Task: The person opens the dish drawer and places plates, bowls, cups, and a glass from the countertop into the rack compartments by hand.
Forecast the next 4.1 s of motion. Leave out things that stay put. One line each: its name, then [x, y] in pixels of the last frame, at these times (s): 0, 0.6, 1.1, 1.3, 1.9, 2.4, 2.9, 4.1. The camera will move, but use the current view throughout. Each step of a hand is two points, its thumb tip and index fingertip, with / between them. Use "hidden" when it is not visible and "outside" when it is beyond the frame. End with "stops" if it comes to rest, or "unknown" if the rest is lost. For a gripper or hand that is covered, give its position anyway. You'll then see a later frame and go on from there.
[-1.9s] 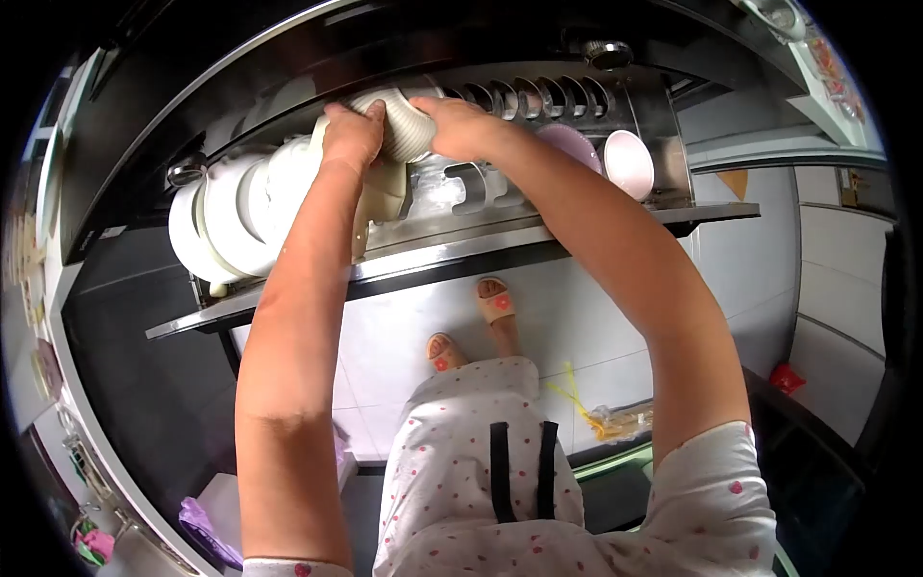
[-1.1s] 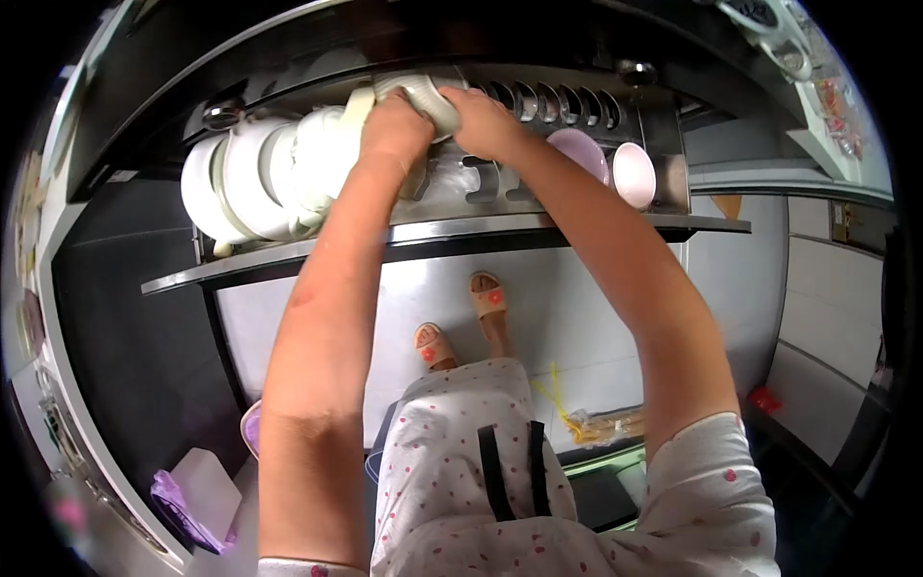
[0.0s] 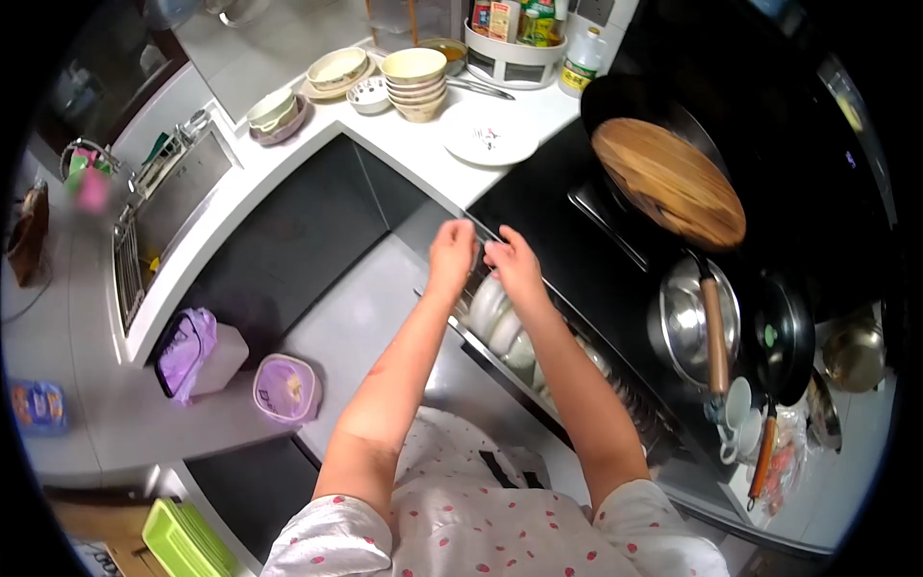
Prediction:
cream bowl with red cartoon print: [414, 68] [406, 53] [425, 74] [489, 132] [601, 225] [581, 237] [566, 310] [620, 398]
pale pink ribbed bowl: [415, 87] [402, 72] [458, 122] [486, 150] [575, 257] [628, 254] [628, 254] hidden
cream bowl with pink floral pattern: [417, 95] [401, 77] [458, 129] [485, 157] [573, 263] [590, 272] [609, 281] [609, 281]
cream bowl with pink floral pattern: [417, 104] [401, 84] [458, 138] [484, 166] [566, 266] stops
cream bowl with plain interior: [418, 114] [402, 92] hidden hidden hidden hidden [572, 272] [572, 272]
left hand: [468, 224]/[470, 228] [382, 57]/[405, 70] [398, 83]/[400, 85] [457, 142]/[456, 135] [560, 226]/[559, 214] [528, 240]/[534, 229] [496, 297]/[505, 278] [608, 416]/[607, 399]
right hand: [486, 246]/[500, 232] [425, 64]/[429, 70] [429, 100]/[455, 91] [492, 157]/[516, 147] [598, 245]/[624, 245] [588, 259]/[631, 242] [562, 337]/[607, 311] [630, 396]/[635, 395]

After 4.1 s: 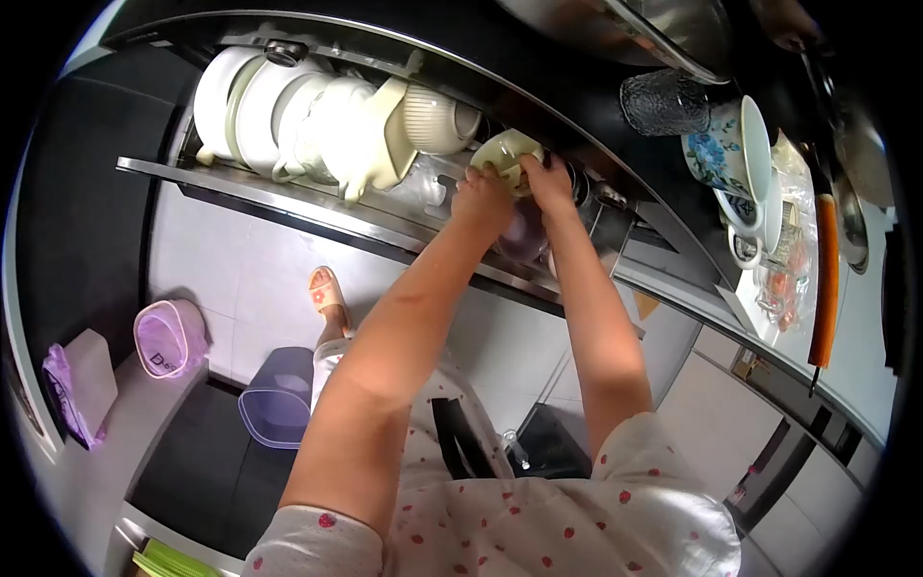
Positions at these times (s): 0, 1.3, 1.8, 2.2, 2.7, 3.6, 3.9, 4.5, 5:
cream bowl with red cartoon print: [506, 159] [498, 142] stops
pale pink ribbed bowl: hidden hidden hidden hidden hidden [518, 204] [482, 194] [447, 196] [456, 184]
left hand: [497, 195]/[485, 166] [403, 150]/[406, 141] unknown
right hand: [526, 151]/[538, 150] [445, 193]/[459, 174] unknown

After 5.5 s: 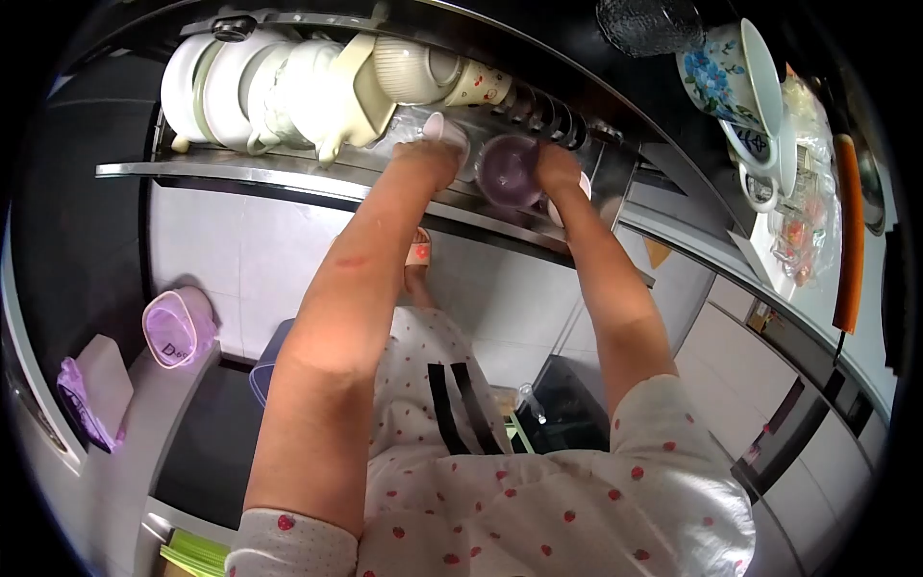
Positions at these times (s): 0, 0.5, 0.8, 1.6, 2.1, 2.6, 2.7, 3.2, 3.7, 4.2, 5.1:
purple bowl: [511, 170] [505, 166] [509, 163] [472, 119] [467, 107] [460, 98] [459, 97] [499, 121] [549, 170] [529, 173] [539, 178]
white ribbed bowl with dark flowers: hidden [474, 162] [481, 165] [496, 172] [499, 172] [457, 166] [456, 166] [474, 177] [495, 143] [498, 148] [510, 147]
left hand: [440, 171]/[458, 153] [441, 168]/[458, 150] [464, 159]/[468, 153] [453, 123]/[442, 109] [448, 112]/[441, 99] [439, 104]/[426, 92] [437, 105]/[425, 93] [477, 124]/[473, 112] [495, 177]/[505, 173] [493, 184]/[496, 181] [519, 188]/[522, 175]
right hand: [540, 159]/[539, 151] [532, 153]/[530, 149] [540, 157]/[542, 151] [513, 169]/[523, 151] [523, 160]/[524, 159] [463, 131]/[474, 119] [463, 142]/[471, 136] [555, 128]/[525, 131] [561, 158]/[568, 157] [517, 153]/[540, 148] [578, 174]/[579, 155]

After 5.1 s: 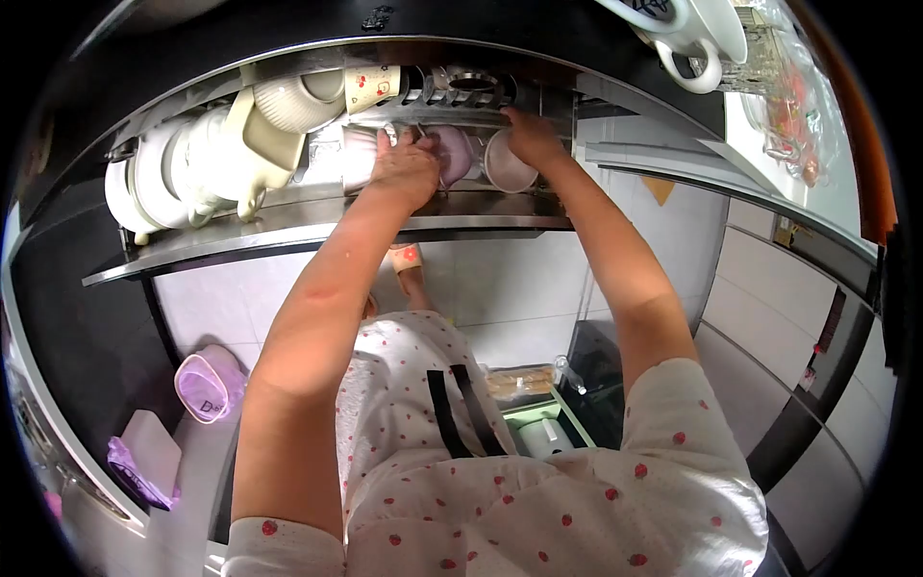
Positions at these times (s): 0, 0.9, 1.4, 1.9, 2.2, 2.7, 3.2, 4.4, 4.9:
small pale pink bowl: [511, 160] [486, 153] stops
left hand: [428, 172]/[434, 157] [415, 175]/[415, 170] [417, 173]/[421, 163] [427, 173]/[440, 165] [432, 177]/[452, 163] [400, 150]/[398, 175] [492, 188]/[500, 217] unknown
right hand: [509, 132]/[506, 112] [497, 143]/[502, 140] [480, 157]/[493, 131] [473, 163]/[494, 132] [471, 162]/[497, 131] [550, 141]/[541, 146] [548, 195]/[535, 161] unknown

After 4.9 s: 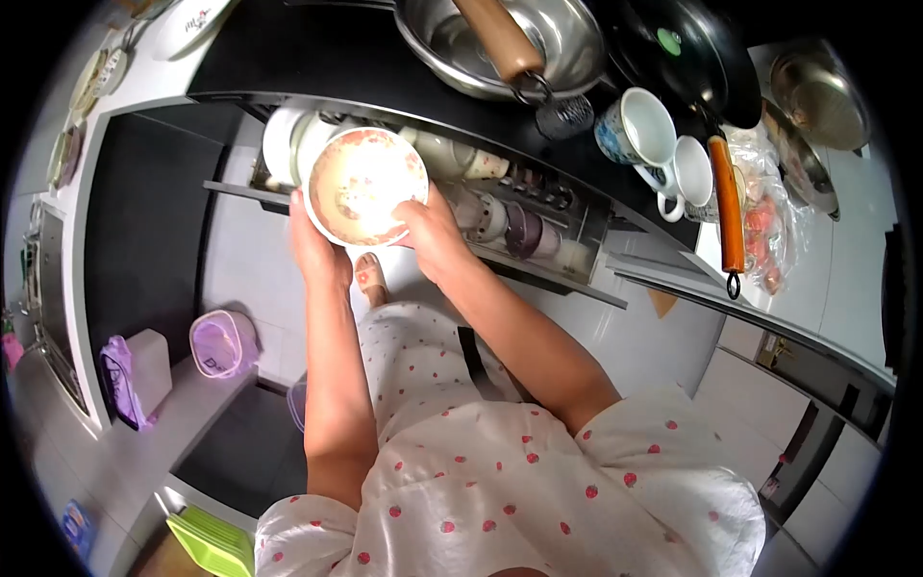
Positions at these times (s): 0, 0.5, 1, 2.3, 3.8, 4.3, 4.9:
cream bowl with pink floral pattern: [366, 188] [452, 249] [457, 282] [521, 267] [478, 207] [474, 204] [531, 186]
cream bowl with pink floral pattern: hidden [400, 265] [402, 294] [452, 284] [430, 207] [429, 220] [439, 191]
cream bowl with plain interior: hidden [392, 268] hidden [417, 261] [432, 211] [423, 206] [413, 200]
left hand: [286, 197]/[315, 174] [400, 252]/[422, 235] [412, 271]/[438, 254] [410, 257]/[434, 239] [469, 167]/[453, 183] [472, 175]/[458, 164] [523, 209]/[523, 197]
right hand: [398, 206]/[396, 168] [481, 261]/[466, 242] [485, 274]/[487, 240] [550, 238]/[533, 216] [503, 200]/[490, 197] [505, 197]/[491, 194] [555, 178]/[540, 178]

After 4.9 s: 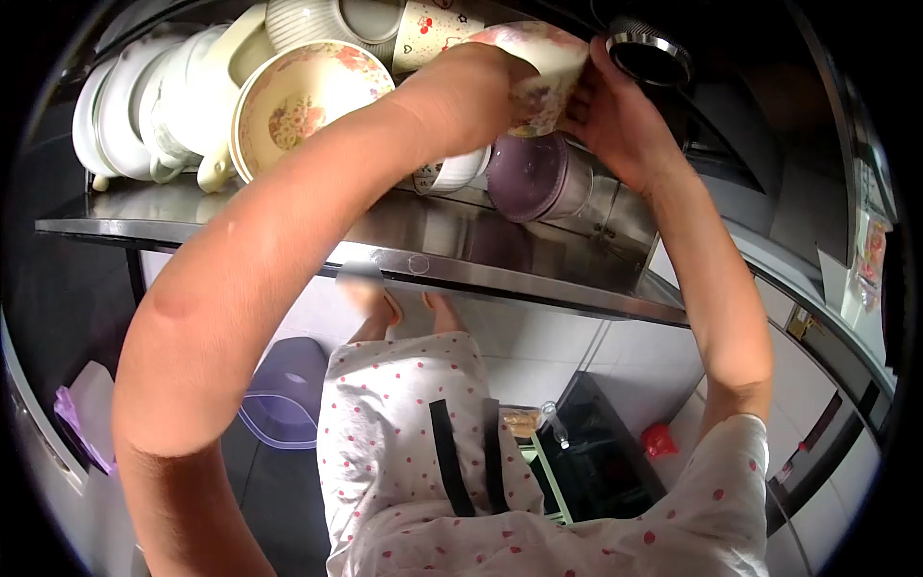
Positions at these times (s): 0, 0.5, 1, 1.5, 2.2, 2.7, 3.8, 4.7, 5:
cream bowl with pink floral pattern: [534, 75] [532, 65] [514, 55] [495, 66] [515, 50] stops
cream bowl with pink floral pattern: [312, 101] [312, 101] [312, 101] [344, 137] [308, 121] [340, 115] [630, 111] [624, 119] [619, 113]
left hand: [519, 117]/[516, 91] [542, 77]/[544, 58] [472, 57]/[476, 36] [362, 52]/[362, 46] [302, 38]/[304, 29] [304, 32]/[318, 22] [613, 160]/[611, 139] [616, 133]/[611, 112] [607, 132]/[606, 124]
right hand: [597, 44]/[553, 52] [540, 107]/[547, 56] [532, 61]/[527, 39] [476, 65]/[503, 35] [369, 111]/[359, 83] [444, 201]/[417, 86] [663, 128]/[630, 124] [596, 158]/[619, 107] [593, 156]/[617, 102]

